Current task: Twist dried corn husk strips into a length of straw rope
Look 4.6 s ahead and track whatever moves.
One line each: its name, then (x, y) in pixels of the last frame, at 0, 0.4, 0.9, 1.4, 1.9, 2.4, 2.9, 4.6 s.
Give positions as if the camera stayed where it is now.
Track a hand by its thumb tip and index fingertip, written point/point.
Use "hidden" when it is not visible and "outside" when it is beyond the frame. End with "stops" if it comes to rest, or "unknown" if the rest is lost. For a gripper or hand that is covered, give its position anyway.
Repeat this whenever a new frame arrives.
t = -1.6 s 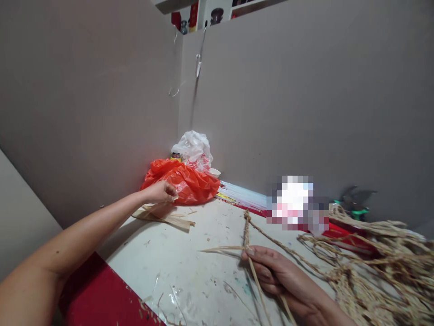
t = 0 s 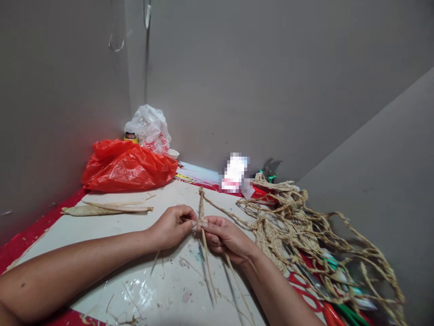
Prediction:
left hand: (196, 223)/(197, 227) (201, 222)/(198, 225) (199, 224)/(199, 222) (199, 227)/(197, 229) (198, 228)/(195, 233) (196, 230)/(193, 235) (199, 228)/(194, 231) (195, 229)/(197, 237)
right hand: (201, 224)/(201, 231) (202, 224)/(201, 230) (202, 224)/(198, 231) (200, 223)/(202, 233) (196, 229)/(198, 237) (198, 232)/(199, 242) (195, 241)/(194, 257) (196, 222)/(198, 233)

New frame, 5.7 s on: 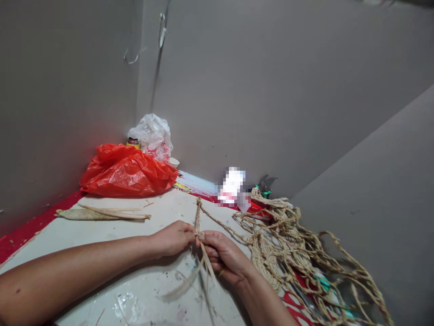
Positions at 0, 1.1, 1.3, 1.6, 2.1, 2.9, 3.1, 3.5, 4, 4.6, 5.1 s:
left hand: (195, 240)/(197, 247) (195, 240)/(195, 249) (195, 240)/(193, 252) (194, 239)/(189, 247) (198, 235)/(194, 241) (194, 248)/(195, 258) (199, 251)/(199, 257) (199, 243)/(193, 256) (189, 234)/(190, 233) (192, 249)/(194, 256) (198, 242)/(196, 250)
right hand: (198, 237)/(200, 247) (198, 244)/(198, 259) (196, 247)/(191, 262) (190, 249)/(186, 265) (200, 227)/(199, 241) (192, 239)/(202, 255) (191, 238)/(204, 256) (191, 239)/(200, 251) (189, 239)/(196, 251) (192, 238)/(196, 252) (197, 242)/(201, 253)

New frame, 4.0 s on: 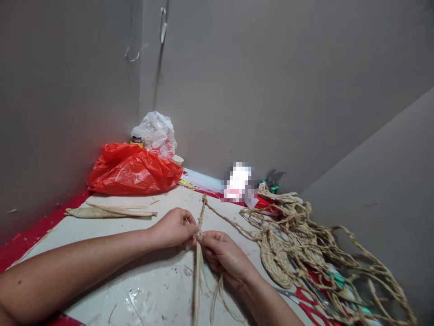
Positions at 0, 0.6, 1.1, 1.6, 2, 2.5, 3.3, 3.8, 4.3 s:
wide pale corn husk strip: (109, 212) (109, 212) (109, 212) (109, 212) (119, 212) (121, 191) (184, 261) (180, 275) (191, 277)
left hand: (196, 231)/(197, 230) (199, 245)/(202, 252) (205, 239)/(204, 247) (194, 229)/(194, 227) (147, 210)/(145, 210) (134, 186)/(133, 190) (205, 241)/(197, 235) (196, 241)/(192, 237) (205, 237)/(199, 233)
right hand: (197, 236)/(204, 247) (199, 234)/(204, 249) (204, 239)/(209, 250) (203, 239)/(207, 251) (201, 239)/(206, 252) (200, 237)/(207, 253) (203, 231)/(216, 247) (199, 231)/(213, 249) (195, 236)/(208, 247)

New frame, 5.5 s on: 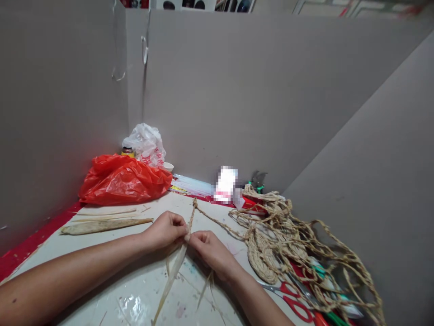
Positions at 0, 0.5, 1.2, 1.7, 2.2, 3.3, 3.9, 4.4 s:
wide pale corn husk strip: (174, 270) (170, 267) (172, 273) (167, 276) (170, 277) (171, 277) (164, 288) (189, 280)
left hand: (188, 231)/(185, 234) (189, 238)/(184, 239) (187, 239)/(184, 239) (185, 239)/(183, 240) (192, 241)/(187, 241) (186, 243)/(186, 240) (184, 246)/(186, 243) (185, 238)/(185, 234)
right hand: (185, 237)/(196, 250) (188, 235)/(191, 249) (189, 238)/(188, 254) (189, 234)/(193, 254) (188, 237)/(194, 256) (186, 236)/(191, 256) (185, 236)/(196, 254) (185, 237)/(194, 248)

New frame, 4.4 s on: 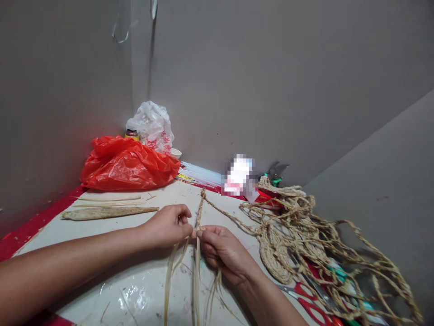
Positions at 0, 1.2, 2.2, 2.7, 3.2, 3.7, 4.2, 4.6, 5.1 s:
wide pale corn husk strip: (197, 276) (210, 278) hidden hidden hidden hidden hidden hidden hidden
left hand: (194, 231)/(193, 226) (201, 231)/(197, 238) (197, 238)/(194, 241) (200, 236)/(193, 237) (196, 235)/(189, 233) (193, 232)/(194, 236) (193, 249)/(197, 248) (193, 228)/(193, 238) (199, 239)/(193, 244)
right hand: (194, 230)/(203, 242) (195, 236)/(201, 250) (207, 242)/(210, 254) (191, 252)/(187, 261) (193, 224)/(195, 240) (194, 229)/(199, 242) (192, 233)/(195, 243) (194, 234)/(195, 242) (195, 236)/(196, 247)

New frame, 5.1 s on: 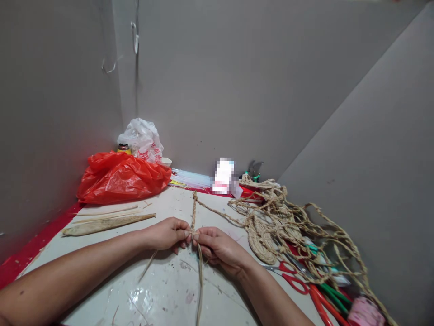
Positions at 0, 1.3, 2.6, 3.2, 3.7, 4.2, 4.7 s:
left hand: (195, 236)/(191, 243) (198, 234)/(193, 237) (198, 247)/(198, 250) (191, 236)/(190, 244) (194, 240)/(188, 248) (194, 238)/(187, 244) (197, 239)/(188, 240)
right hand: (191, 235)/(194, 245) (196, 245)/(205, 265) (189, 238)/(198, 250) (189, 237)/(191, 246) (191, 244)/(197, 257) (193, 246)/(195, 263) (197, 235)/(204, 251)

